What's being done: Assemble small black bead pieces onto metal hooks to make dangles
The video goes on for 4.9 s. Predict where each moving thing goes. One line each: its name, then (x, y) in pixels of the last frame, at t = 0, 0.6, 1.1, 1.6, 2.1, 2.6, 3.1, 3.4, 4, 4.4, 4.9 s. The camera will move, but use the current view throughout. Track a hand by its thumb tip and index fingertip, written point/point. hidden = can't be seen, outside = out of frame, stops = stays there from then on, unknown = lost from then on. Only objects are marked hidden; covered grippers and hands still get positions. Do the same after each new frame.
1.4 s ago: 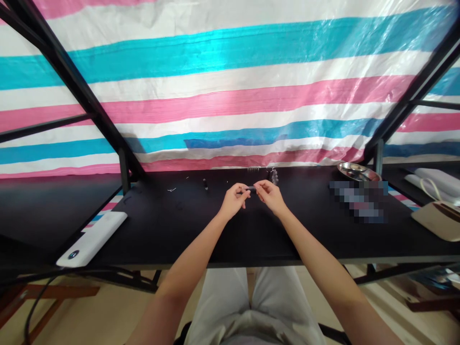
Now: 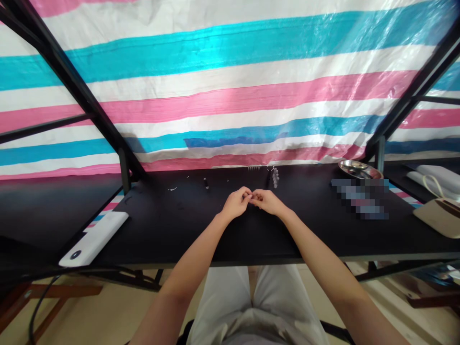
small black bead piece: (206, 183) (206, 183) (206, 183) (206, 183) (206, 183) (206, 183) (206, 183) (203, 184) (243, 191) stops
small black bead piece: (252, 196) (270, 185) (269, 186) (267, 187) (267, 187) (267, 187) (267, 187) (267, 187) hidden hidden hidden
left hand: (250, 197)/(252, 195) (251, 199)/(253, 200) (251, 199)/(253, 201) (250, 200)/(252, 201) (250, 200)/(252, 202) (240, 199)/(242, 200) (206, 181)/(197, 174) (207, 183)/(206, 182) (245, 191)/(243, 189) (246, 192)/(245, 190) (244, 188)/(244, 190)
right hand: (250, 201)/(252, 201) (269, 188)/(271, 189) (268, 187)/(268, 188) (275, 190)/(274, 189) (275, 192)/(277, 192) (275, 190)/(281, 192) (283, 180)/(287, 187) (280, 180)/(285, 187) (250, 194)/(247, 191) stops

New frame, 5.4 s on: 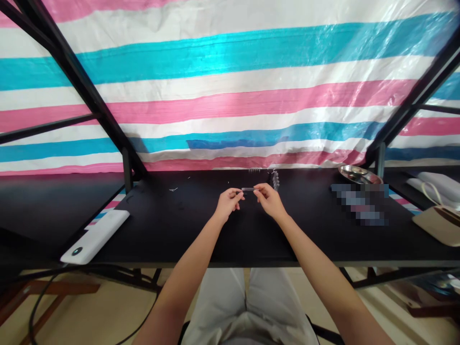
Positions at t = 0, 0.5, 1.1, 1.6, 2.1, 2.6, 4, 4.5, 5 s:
small black bead piece: (243, 190) (245, 195) (259, 199) (266, 192) stops
left hand: (244, 193)/(242, 193) (249, 198)/(247, 196) (259, 202)/(262, 200) (267, 195)/(265, 193) (268, 198)/(262, 196) (255, 200)/(247, 189) (253, 199)/(242, 184) (263, 204)/(260, 187) (265, 203)/(267, 189)
right hand: (255, 192)/(254, 190) (251, 199)/(249, 198) (272, 196)/(272, 197) (275, 196)/(277, 198) (273, 200)/(277, 197) (277, 206)/(284, 197) (273, 202)/(280, 192) (275, 198)/(278, 195) (275, 197)/(277, 197)

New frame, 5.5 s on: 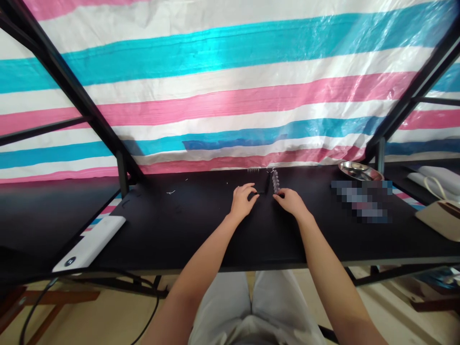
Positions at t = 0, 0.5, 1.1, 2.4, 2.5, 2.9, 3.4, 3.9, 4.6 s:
small black bead piece: (258, 193) (257, 186) (257, 187) (256, 194) (256, 195) (230, 178) (200, 179) (203, 180) (203, 182)
left hand: (257, 195)/(258, 194) (253, 189)/(252, 188) (251, 188)/(250, 187) (263, 197)/(262, 196) (263, 197)/(263, 196) (237, 181)/(236, 182) (205, 185)/(202, 186) (206, 186)/(203, 186) (233, 202)/(227, 197)
right hand: (275, 195)/(276, 197) (265, 195)/(261, 193) (266, 192)/(261, 188) (262, 192)/(258, 184) (261, 193)/(257, 184) (271, 187)/(267, 182) (265, 191)/(262, 186) (265, 191)/(263, 186) (279, 193)/(282, 191)

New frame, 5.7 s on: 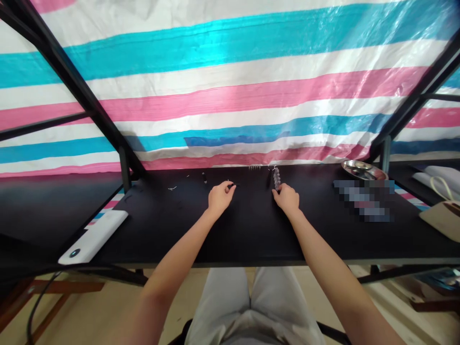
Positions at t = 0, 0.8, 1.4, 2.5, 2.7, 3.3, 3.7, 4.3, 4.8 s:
small black bead piece: (231, 186) (236, 191) (238, 195) (245, 194) stops
left hand: (234, 188)/(233, 185) (239, 193)/(239, 190) (241, 197)/(242, 195) (237, 193)/(242, 193) (238, 193)/(241, 193) (237, 193)/(239, 195) (237, 194)/(239, 196) (237, 194)/(241, 194) (246, 200)/(245, 198)
right hand: (274, 191)/(279, 191) (260, 199)/(261, 200) (261, 199)/(261, 199) (255, 195)/(252, 191) (254, 196)/(252, 191) (253, 199)/(248, 192) (250, 200)/(247, 195) stops

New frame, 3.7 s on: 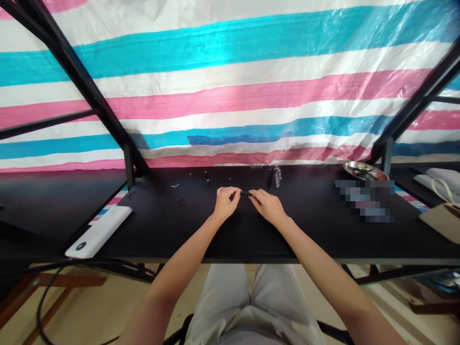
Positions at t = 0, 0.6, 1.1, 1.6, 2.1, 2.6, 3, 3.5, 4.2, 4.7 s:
small black bead piece: (244, 194) (245, 192) (245, 192) (229, 183) (214, 177) stops
small black bead piece: hidden hidden hidden hidden hidden hidden hidden (271, 180) (271, 179) (256, 179)
left hand: (239, 192)/(241, 194) (240, 191)/(243, 192) (249, 197)/(247, 196) (233, 186)/(231, 187) (217, 180)/(214, 181) (214, 181)/(211, 181) (214, 180)/(211, 181) (218, 187)/(213, 186) (269, 185)/(272, 177) (257, 181)/(256, 179)
right hand: (252, 198)/(249, 193) (253, 197)/(250, 193) (252, 200)/(249, 194) (252, 202)/(247, 188) (252, 203)/(246, 193) (252, 202)/(246, 193) (253, 201)/(246, 194) (257, 197)/(252, 190) (278, 188)/(282, 186) (276, 186)/(277, 188)

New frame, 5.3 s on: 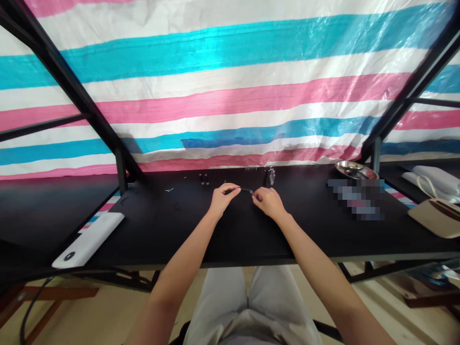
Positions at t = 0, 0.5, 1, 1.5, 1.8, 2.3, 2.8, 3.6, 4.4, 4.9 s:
small black bead piece: (242, 189) (244, 191) (246, 193) (248, 195) (246, 194) (240, 192) (214, 181) stops
left hand: (240, 190)/(239, 190) (240, 191)/(240, 190) (242, 194)/(242, 192) (247, 197)/(246, 194) (248, 198)/(247, 192) (246, 196)/(244, 198) (216, 185)/(214, 186) (215, 184)/(213, 185) (261, 195)/(265, 182) (263, 183)/(263, 182)
right hand: (254, 197)/(256, 199) (253, 199)/(254, 200) (256, 199)/(257, 201) (251, 199)/(253, 200) (250, 199)/(250, 198) (249, 201)/(244, 194) (249, 203)/(243, 200) (250, 201)/(244, 200) (289, 168)/(289, 167) (281, 181)/(279, 177)

